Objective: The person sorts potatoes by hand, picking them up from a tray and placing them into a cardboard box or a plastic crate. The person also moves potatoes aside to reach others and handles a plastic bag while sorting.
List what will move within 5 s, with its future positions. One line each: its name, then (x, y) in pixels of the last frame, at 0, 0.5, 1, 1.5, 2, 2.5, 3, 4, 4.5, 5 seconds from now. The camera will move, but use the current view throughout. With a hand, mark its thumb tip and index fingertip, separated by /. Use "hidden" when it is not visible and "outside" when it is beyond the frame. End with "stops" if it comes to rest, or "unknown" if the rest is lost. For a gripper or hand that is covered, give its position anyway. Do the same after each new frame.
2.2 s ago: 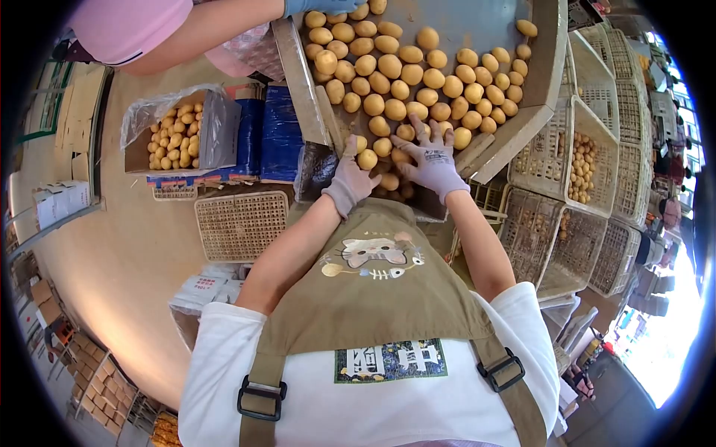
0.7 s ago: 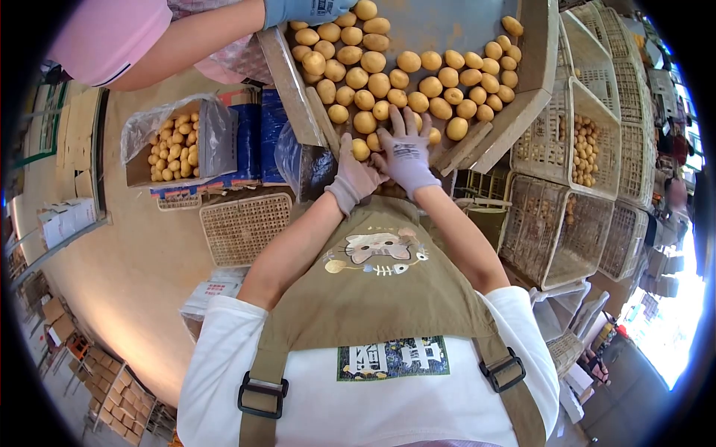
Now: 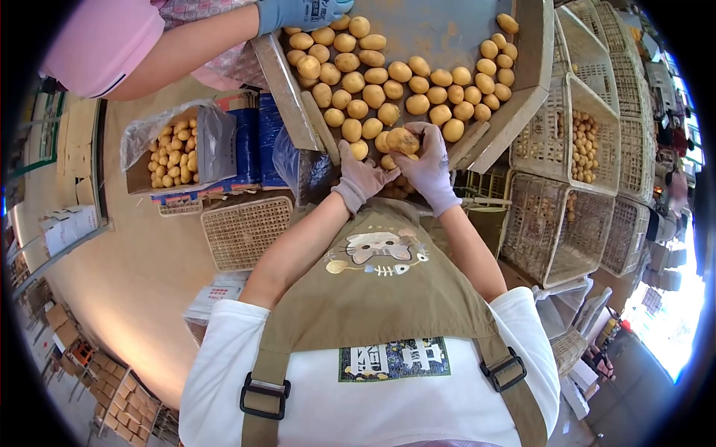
yellow potato: hidden hidden hidden hidden hidden hidden hidden hidden (447, 139) (408, 152)
yellow potato: hidden (380, 143) (380, 143) (373, 158) stops
left hand: (339, 137)/(375, 147) (345, 137)/(378, 139) (343, 137)/(370, 141) (347, 137)/(380, 138) (352, 137)/(381, 138) (348, 137)/(377, 140) (352, 135)/(382, 138) (348, 134)/(383, 138) stops
right hand: (395, 152)/(411, 130) (485, 200)/(497, 187) (410, 137)/(407, 122) (408, 173)/(402, 141) (408, 160)/(406, 138) (385, 89)/(385, 80) (486, 130)/(491, 116) (417, 113)/(427, 99) (459, 195)/(460, 178) (408, 162)/(409, 134)

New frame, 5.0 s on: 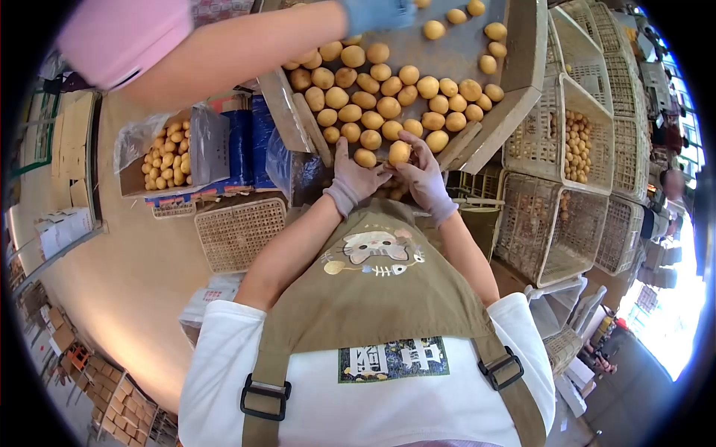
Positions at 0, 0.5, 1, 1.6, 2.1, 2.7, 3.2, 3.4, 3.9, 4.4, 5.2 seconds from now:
yellow potato: (399, 153) (412, 139) hidden hidden hidden hidden hidden hidden hidden hidden hidden
left hand: (339, 137)/(380, 140) (345, 137)/(380, 139) (344, 145)/(361, 147) (335, 132)/(370, 134) (335, 134)/(371, 134) (335, 139)/(358, 143) (335, 136)/(362, 141) (348, 143)/(359, 148) (335, 138)/(365, 142) (333, 138)/(365, 140) (356, 147)/(360, 140)
right hand: (399, 163)/(401, 135) (416, 140)/(409, 131) (413, 138)/(416, 122) (423, 87)/(425, 78) (432, 145)/(431, 119) (403, 104)/(402, 94) (409, 157)/(406, 135) (412, 148)/(413, 132) (394, 105)/(393, 92) (425, 84)/(404, 76) (385, 155)/(384, 135)

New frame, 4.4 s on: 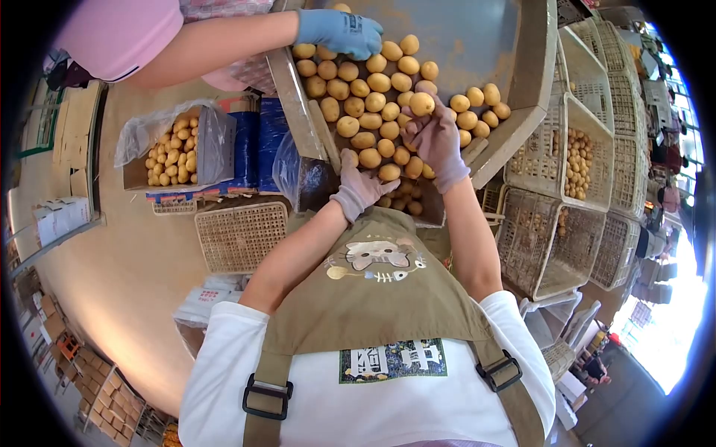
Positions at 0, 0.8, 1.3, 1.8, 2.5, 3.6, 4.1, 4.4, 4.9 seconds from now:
left hand: (344, 147)/(374, 150) (365, 157)/(369, 150) (356, 151)/(369, 152) (345, 147)/(367, 154) (343, 143)/(374, 149) (363, 153)/(375, 158) (342, 145)/(376, 152) stops
right hand: (438, 101)/(418, 91) (395, 166)/(394, 147) (405, 164)/(399, 140) (405, 178)/(403, 145) (391, 91)/(392, 77) (386, 139)/(397, 114) (390, 137)/(390, 109) (399, 182)/(396, 150) (399, 179)/(395, 149)

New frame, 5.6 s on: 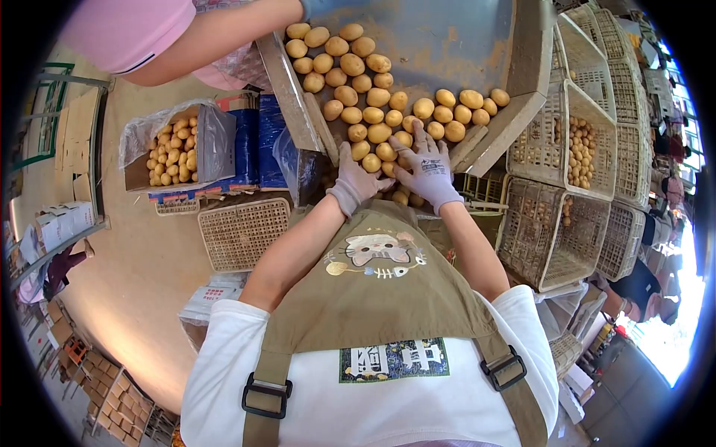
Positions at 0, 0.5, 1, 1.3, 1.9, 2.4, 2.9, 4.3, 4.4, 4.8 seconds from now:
left hand: (345, 141)/(376, 140) (361, 147)/(371, 148) (343, 139)/(380, 139) (337, 136)/(379, 139) (339, 140)/(382, 137) (338, 141)/(373, 142) (365, 157)/(371, 150) (337, 135)/(376, 139) stops
right hand: (398, 170)/(393, 138) (388, 134)/(387, 104) (399, 164)/(395, 134) (399, 167)/(397, 137) (398, 171)/(398, 141) (396, 164)/(395, 137) (405, 142)/(407, 119) (362, 126)/(350, 107) (362, 129)/(353, 108) (389, 149)/(396, 122)

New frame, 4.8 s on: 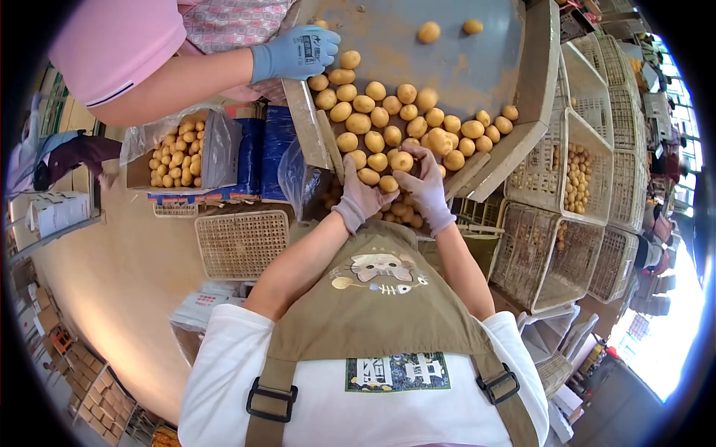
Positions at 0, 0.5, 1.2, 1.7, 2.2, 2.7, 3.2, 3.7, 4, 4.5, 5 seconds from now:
large knobbly potato: (440, 142) (450, 138) (463, 133) (458, 139) (560, 164) (674, 316) hidden hidden hidden hidden hidden
left hand: (345, 154)/(384, 156) (364, 157)/(401, 164) (354, 153)/(396, 157) (351, 153)/(391, 155) (354, 155)/(390, 162) (348, 155)/(386, 175) (359, 155)/(395, 156) (347, 158)/(382, 164) (348, 155)/(385, 162) (353, 154)/(389, 157) (350, 156)/(382, 161)
right hand: (396, 172)/(405, 146) (431, 160)/(431, 140) (446, 165)/(449, 150) (456, 141)/(458, 120) (563, 170)/(572, 138) unknown

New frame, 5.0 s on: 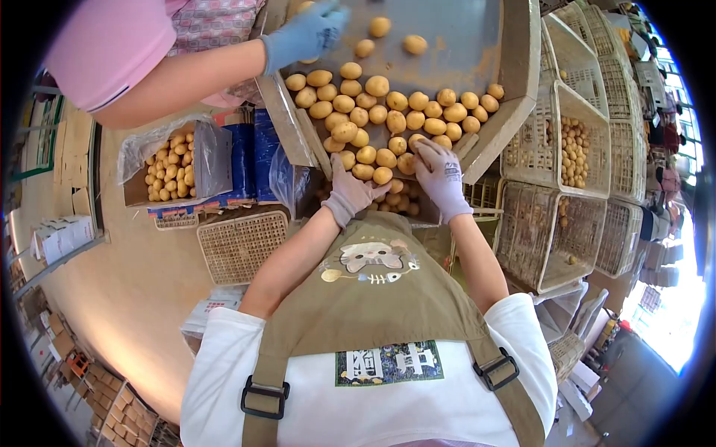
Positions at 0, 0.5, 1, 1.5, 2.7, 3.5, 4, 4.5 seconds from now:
left hand: (335, 151)/(368, 152) (335, 149)/(370, 150) (335, 151)/(370, 153) (336, 150)/(372, 150) (333, 152)/(359, 155) (355, 162)/(366, 155) (332, 152)/(366, 150) (330, 150)/(367, 149)
right hand: (418, 158)/(417, 144) (400, 148)/(394, 133) (395, 132)/(398, 106) (453, 196)/(459, 178) (395, 173)/(392, 151) (396, 166)/(398, 148) (383, 178)/(377, 153) unknown

